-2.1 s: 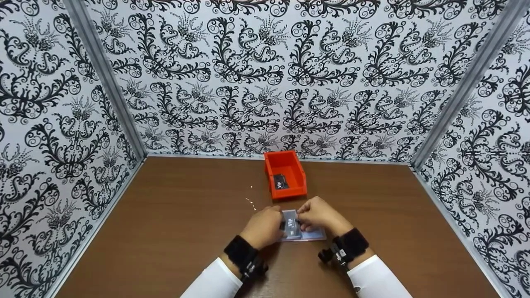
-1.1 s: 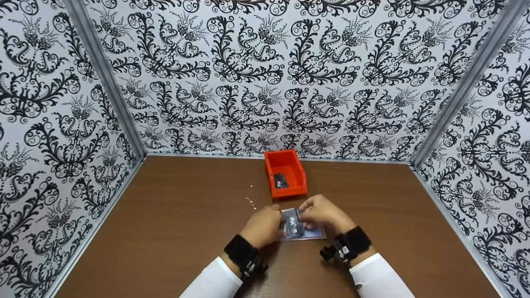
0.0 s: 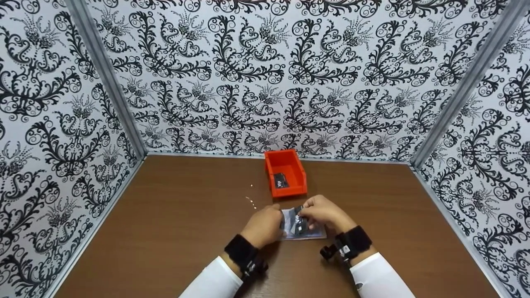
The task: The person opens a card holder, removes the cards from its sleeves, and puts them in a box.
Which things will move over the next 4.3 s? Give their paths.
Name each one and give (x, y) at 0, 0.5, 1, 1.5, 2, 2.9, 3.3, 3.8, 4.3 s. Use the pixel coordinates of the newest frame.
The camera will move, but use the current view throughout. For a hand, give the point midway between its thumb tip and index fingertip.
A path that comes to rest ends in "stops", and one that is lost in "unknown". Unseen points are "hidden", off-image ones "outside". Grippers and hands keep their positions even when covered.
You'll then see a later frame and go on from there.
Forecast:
black VIP card: (300, 222) (304, 220) (305, 201) (296, 176) (286, 170) (280, 177) stops
right hand: (302, 220) (307, 219) (308, 202) (299, 177) (289, 173) (284, 179) (288, 178) (296, 180) (303, 201)

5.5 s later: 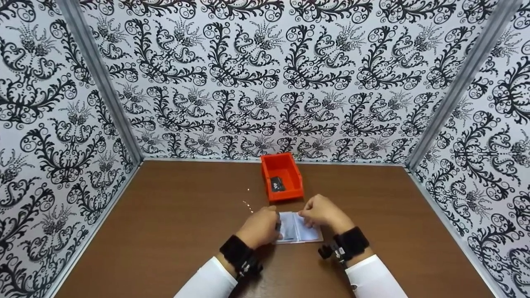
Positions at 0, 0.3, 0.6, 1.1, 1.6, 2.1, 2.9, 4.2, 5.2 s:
right hand: (302, 220) (303, 219) (302, 219) (303, 219) (303, 219) (294, 223) (296, 229) (317, 225) (304, 222)

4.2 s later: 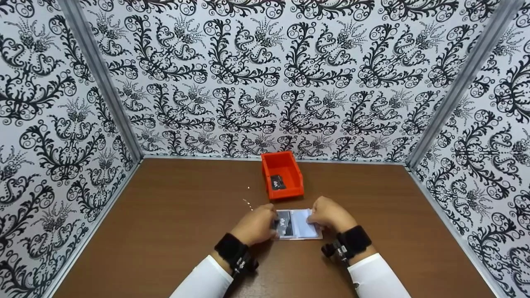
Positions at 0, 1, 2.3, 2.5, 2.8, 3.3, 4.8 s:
black VIP card: (284, 223) (284, 223) (287, 223) (287, 223) (287, 223) (291, 224) (294, 186)
right hand: (317, 223) (304, 220) (295, 219) (295, 217) (295, 217) (294, 215) (297, 182)

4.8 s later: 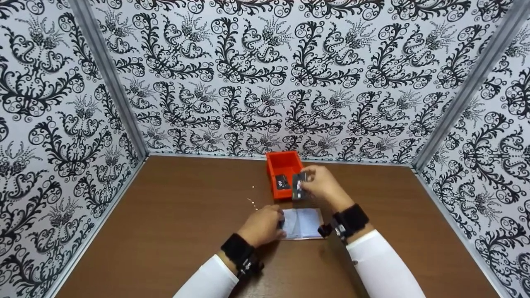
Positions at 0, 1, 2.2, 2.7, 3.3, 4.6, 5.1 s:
black VIP card: (299, 186) (282, 177) (282, 182) stops
right hand: (303, 182) (286, 174) (289, 184) (296, 202) (305, 216) (304, 215) (290, 226)

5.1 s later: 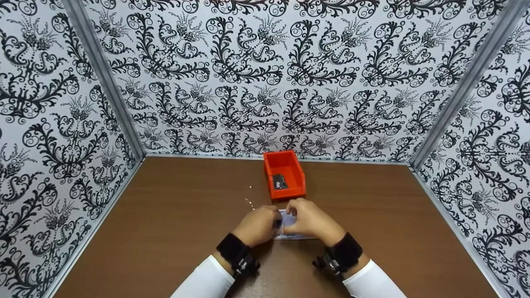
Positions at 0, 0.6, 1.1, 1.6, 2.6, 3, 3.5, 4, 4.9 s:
black VIP card: hidden (285, 223) (285, 223) (285, 223) (285, 223) (285, 223) (290, 223) (290, 223) (296, 220)
right hand: (287, 226) (291, 224) (303, 211) (314, 216) (315, 221) (298, 218) (300, 217) (295, 218) (300, 221)

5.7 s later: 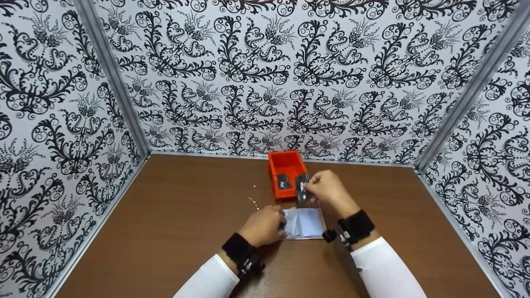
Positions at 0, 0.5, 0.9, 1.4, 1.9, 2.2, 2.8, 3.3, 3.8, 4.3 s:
black VIP card: (303, 188) (295, 170) (291, 168) (283, 177) (284, 180) stops
right hand: (308, 191) (300, 175) (296, 174) (291, 179) (292, 181) (292, 178) (305, 189) (305, 214) (310, 224) (311, 225)

